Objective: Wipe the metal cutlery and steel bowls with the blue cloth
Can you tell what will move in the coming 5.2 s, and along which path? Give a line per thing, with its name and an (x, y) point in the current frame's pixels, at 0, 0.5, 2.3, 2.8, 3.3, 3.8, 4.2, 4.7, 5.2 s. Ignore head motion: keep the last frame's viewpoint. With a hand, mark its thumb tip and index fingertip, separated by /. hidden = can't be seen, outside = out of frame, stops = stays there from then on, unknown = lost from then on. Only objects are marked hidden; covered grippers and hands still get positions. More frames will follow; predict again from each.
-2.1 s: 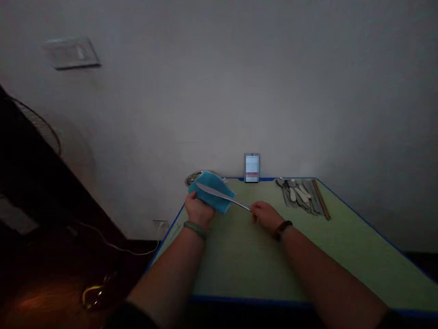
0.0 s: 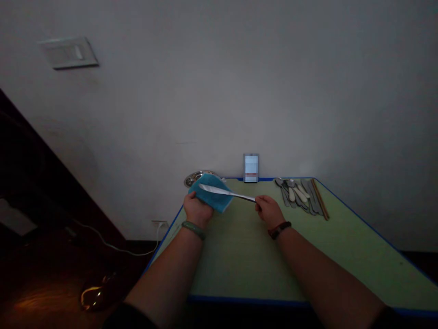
steel table knife: (229, 193) (229, 193) (311, 185) (312, 190) (314, 194) (314, 194) (313, 194) stops
left hand: (197, 189)/(207, 179) (197, 190)/(205, 179) (196, 191)/(202, 181) (196, 191)/(204, 182) (197, 190)/(206, 181) (197, 190)/(205, 181) (197, 190)/(205, 181) (197, 190)/(205, 181) (188, 189)/(195, 179)
right hand: (255, 198)/(256, 203) (258, 194)/(257, 193) (323, 197)/(318, 199) unknown

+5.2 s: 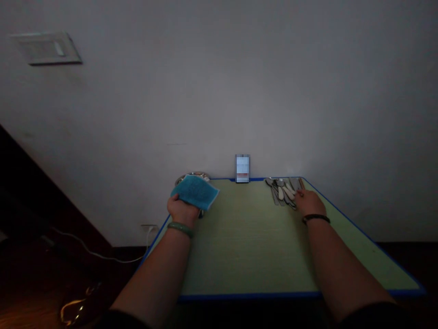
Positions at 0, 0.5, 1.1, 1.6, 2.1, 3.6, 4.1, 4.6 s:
blue cloth: (196, 192) (190, 191) (192, 192) (194, 193) (197, 194) (202, 198) (199, 195) (198, 194)
steel table knife: hidden hidden hidden (213, 203) (222, 198) (223, 188) (217, 194) (215, 195)
left hand: (179, 191)/(186, 180) (173, 191)/(179, 180) (176, 192)/(184, 183) (178, 192)/(186, 183) (181, 192)/(190, 183) (188, 193)/(194, 185) (184, 192)/(193, 184) (182, 192)/(191, 183)
right hand: (296, 194)/(295, 193) (237, 212)/(237, 215) (199, 224)/(201, 217) (221, 209)/(221, 209) (236, 212)/(236, 213) (248, 189)/(245, 196) (243, 194)/(239, 204) (241, 196)/(240, 206)

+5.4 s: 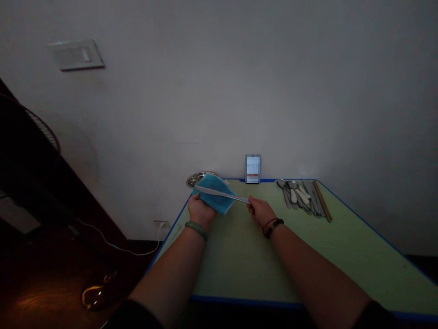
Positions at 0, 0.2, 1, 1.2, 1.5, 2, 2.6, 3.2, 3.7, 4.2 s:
blue cloth: (214, 194) (219, 194) (221, 197) (222, 198) (218, 196) (217, 194) (210, 193) (212, 191) (229, 197) (223, 196)
steel table knife: (223, 194) (222, 193) (219, 196) (218, 197) (218, 198) (224, 202) (227, 203) (229, 198) (227, 195) (232, 197)
left hand: (202, 191)/(210, 182) (207, 191)/(215, 182) (208, 191)/(216, 183) (207, 191)/(216, 182) (204, 191)/(213, 182) (201, 191)/(210, 182) (194, 190)/(203, 181) (197, 189)/(206, 180) (216, 191)/(227, 182) (208, 190)/(217, 181)
right hand: (249, 196)/(248, 207) (248, 196)/(247, 206) (237, 204)/(234, 200) (235, 209)/(232, 202) (236, 212)/(231, 205) (246, 218)/(240, 209) (250, 220)/(244, 212) (252, 213)/(255, 223) (250, 210)/(251, 220) (259, 206)/(261, 213)

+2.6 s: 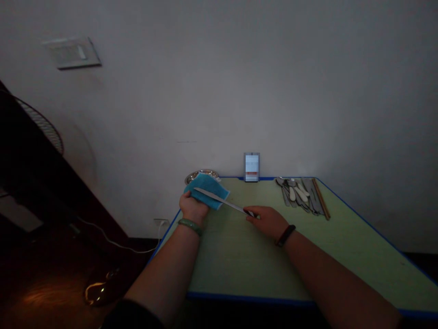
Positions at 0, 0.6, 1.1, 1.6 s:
blue cloth: (207, 191) (210, 189) (227, 195) (221, 194)
left hand: (191, 188)/(201, 179) (194, 187)/(204, 178) (213, 189)/(225, 180) (206, 188)/(215, 179)
right hand: (247, 217)/(242, 210) (250, 211)/(253, 221) (247, 208)/(248, 218) (256, 203)/(258, 211)

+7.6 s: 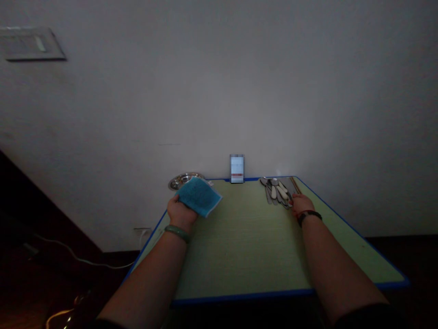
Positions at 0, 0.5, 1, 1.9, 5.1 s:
blue cloth: (199, 196) (199, 197) (196, 195) (185, 195) (197, 200)
left hand: (182, 193)/(189, 182) (182, 193)/(189, 183) (177, 192)/(187, 183) (165, 193)/(174, 183) (182, 194)/(191, 186)
right hand: (292, 200)/(289, 195) (294, 203)/(292, 199) (291, 198)/(289, 198) (199, 221)/(198, 216) (234, 209)/(235, 213)

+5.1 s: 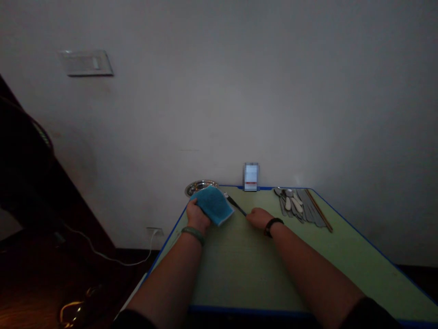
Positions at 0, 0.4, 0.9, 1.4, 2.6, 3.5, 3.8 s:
blue cloth: (213, 205) (214, 205) (216, 206) (218, 206) (220, 204) (227, 208) (226, 208)
steel table knife: (238, 207) (246, 211) (253, 204) (235, 205) (229, 206) stops
left hand: (200, 197)/(208, 191) (200, 198)/(207, 192) (203, 197)/(211, 192) (203, 197)/(211, 191) (205, 195)/(214, 189) (214, 198)/(225, 193) (213, 197)/(222, 191)
right hand: (248, 217)/(249, 222) (255, 218)/(259, 224) (266, 213)/(267, 215) (258, 219)/(256, 218) (254, 221)/(253, 223) (254, 217)/(252, 219) (253, 216)/(250, 219)

